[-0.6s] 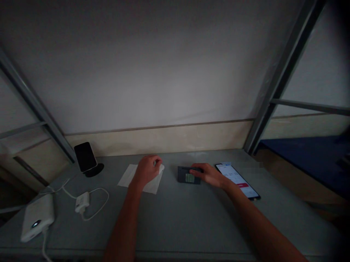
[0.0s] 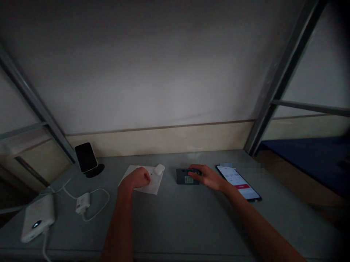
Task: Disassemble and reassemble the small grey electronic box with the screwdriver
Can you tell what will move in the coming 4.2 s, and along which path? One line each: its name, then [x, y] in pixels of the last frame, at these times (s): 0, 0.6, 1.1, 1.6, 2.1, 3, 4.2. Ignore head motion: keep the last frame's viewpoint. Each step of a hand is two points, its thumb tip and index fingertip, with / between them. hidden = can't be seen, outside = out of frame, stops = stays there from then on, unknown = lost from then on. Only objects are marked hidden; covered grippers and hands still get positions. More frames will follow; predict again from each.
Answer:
red-handled screwdriver: hidden [203, 156] [187, 156] [190, 159] [190, 159] [190, 159] [188, 161]
left hand: [148, 183]/[150, 184] [174, 163]/[177, 164] [176, 165]/[179, 165] [178, 166]/[181, 166] [178, 167]/[181, 167] [178, 165]/[181, 166] [181, 173]/[183, 173]
right hand: [189, 173]/[190, 177] [202, 156]/[198, 154] [189, 154]/[188, 152] [193, 157]/[193, 156] [194, 157]/[193, 155] [192, 160]/[191, 158] [188, 161]/[187, 159]

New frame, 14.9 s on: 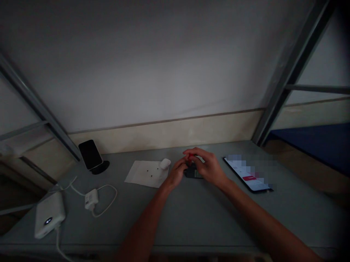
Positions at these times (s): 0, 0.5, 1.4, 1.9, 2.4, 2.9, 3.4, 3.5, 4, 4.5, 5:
red-handled screwdriver: [190, 157] [190, 156] [185, 151] [203, 149] [204, 151] [201, 152] [196, 150] [198, 148] [199, 150] [199, 149] [199, 154]
left hand: [186, 167]/[190, 167] [187, 167]/[190, 166] [186, 167]/[188, 167] [167, 159]/[170, 159] [148, 178]/[152, 177] [149, 176]/[151, 175] [151, 173]/[153, 174] [157, 168]/[158, 170] [189, 160]/[191, 160] [190, 162]/[192, 162] [196, 167]/[198, 167]
right hand: [192, 158]/[183, 156] [193, 156]/[183, 149] [184, 154]/[179, 152] [205, 141]/[201, 138] [203, 143]/[199, 141] [199, 146]/[197, 145] [198, 144]/[197, 142] [202, 142]/[200, 140] [200, 146]/[200, 144] [200, 146]/[199, 144] [198, 151]/[195, 151]

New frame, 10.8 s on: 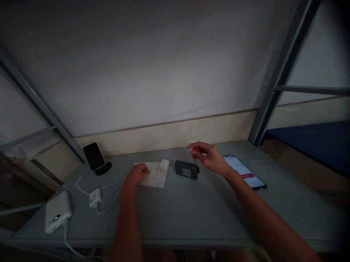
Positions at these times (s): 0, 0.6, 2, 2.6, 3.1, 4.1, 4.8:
red-handled screwdriver: [196, 153] [195, 154] [183, 156] [178, 156] [174, 155] [180, 154] [198, 155]
left hand: [148, 172]/[147, 173] [146, 171]/[146, 172] [178, 162]/[178, 163] [176, 163]/[179, 163] [175, 165]/[179, 164] [176, 167]/[178, 163] [163, 182]/[166, 179]
right hand: [192, 153]/[187, 149] [193, 153]/[188, 150] [184, 156]/[181, 153] [180, 156]/[172, 154] [174, 154]/[165, 150] [181, 149]/[176, 146] [196, 147]/[190, 145]

